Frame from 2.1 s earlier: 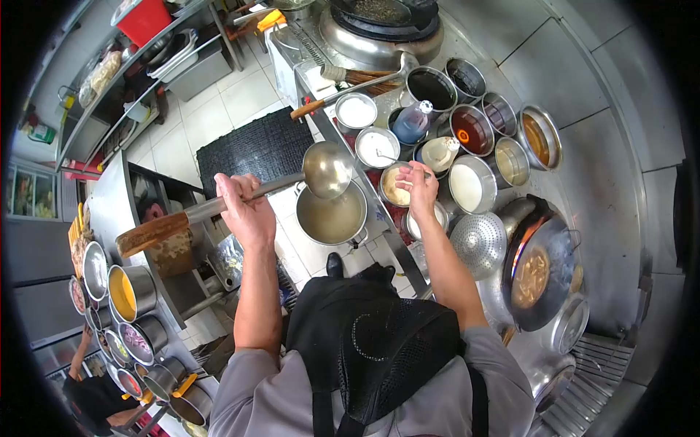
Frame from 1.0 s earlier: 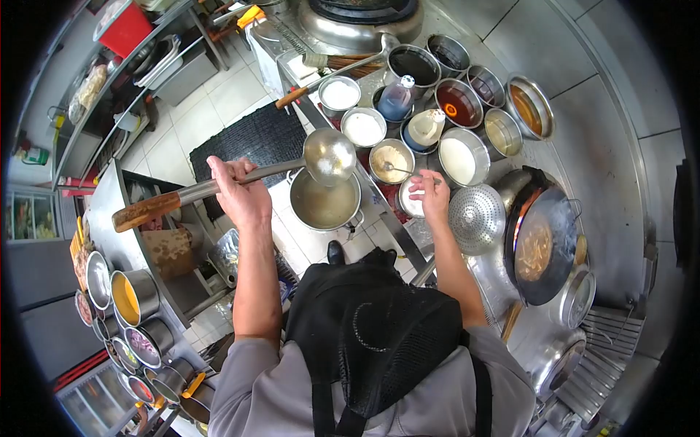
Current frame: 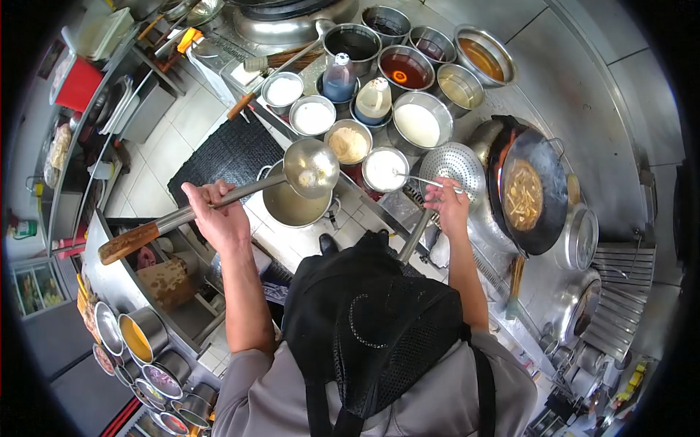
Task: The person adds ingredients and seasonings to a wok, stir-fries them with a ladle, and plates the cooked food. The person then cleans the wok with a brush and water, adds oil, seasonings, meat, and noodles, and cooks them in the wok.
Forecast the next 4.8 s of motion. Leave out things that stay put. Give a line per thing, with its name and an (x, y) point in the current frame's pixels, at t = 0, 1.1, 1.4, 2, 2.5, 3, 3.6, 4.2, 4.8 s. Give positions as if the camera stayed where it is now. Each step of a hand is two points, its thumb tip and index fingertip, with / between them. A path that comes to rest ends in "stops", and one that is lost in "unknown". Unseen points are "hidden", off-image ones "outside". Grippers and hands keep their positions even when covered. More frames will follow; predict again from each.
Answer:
steel ladle with wooden handle: (246, 190) (270, 218) (311, 244) (558, 331) (555, 265) (529, 310) (535, 244) (548, 250) (574, 264)
bundle of white rice noodles: hidden hidden hidden hidden outside outside (289, 434) (383, 325) (528, 204)
left hand: (183, 186)/(207, 197) (201, 219)/(229, 230) (244, 254)/(269, 254) (545, 309)/(539, 301) (369, 341)/(357, 342) outside outside/(289, 435) (391, 354)/(376, 333) (540, 238)/(520, 225)
right hand: (446, 177)/(436, 177) (441, 179)/(432, 176) (434, 172)/(427, 169) (588, 343)/(562, 352) (546, 282)/(547, 274) (532, 328)/(541, 307) (530, 254)/(532, 249) (538, 272)/(547, 258) (564, 295)/(574, 281)

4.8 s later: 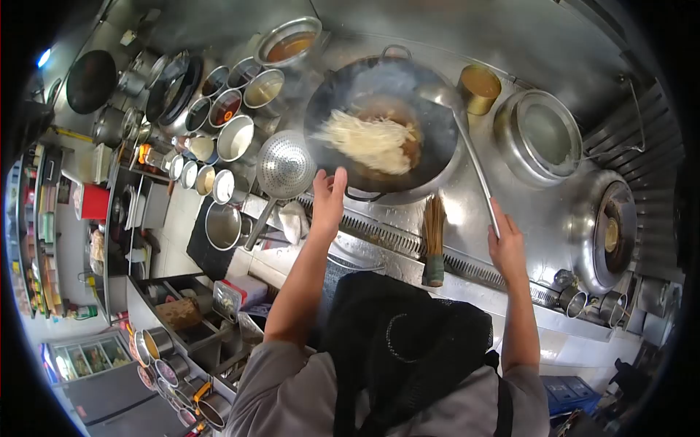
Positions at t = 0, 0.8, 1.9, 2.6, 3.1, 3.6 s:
steel ladle with wooden handle: (478, 169) (407, 179) hidden hidden (428, 190) (477, 183)
shallow steel noodle bowl: outside outside outside (250, 434) (249, 223) (356, 114)
portion of yellow noodles: outside outside outside (251, 434) (247, 229) (377, 131)
left hand: (336, 169)/(325, 169) (295, 285)/(288, 281) outside outside (226, 244)/(210, 224) (363, 110)/(367, 102)
right hand: (492, 227)/(493, 196) (457, 219)/(434, 193) (425, 217)/(408, 192) (398, 230)/(393, 202) (443, 237)/(446, 206) (488, 251)/(496, 219)

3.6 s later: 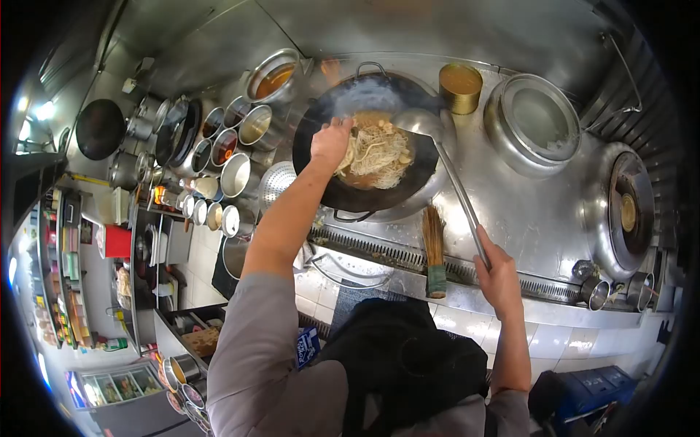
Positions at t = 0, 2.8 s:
steel ladle with wooden handle: (458, 188) (342, 242)
shallow steel noodle bowl: (337, 137) outside
portion of yellow noodles: (357, 150) (295, 242)
left hand: (341, 132)/(344, 123) outside
right hand: (479, 258)/(482, 223) (352, 268)/(352, 232)

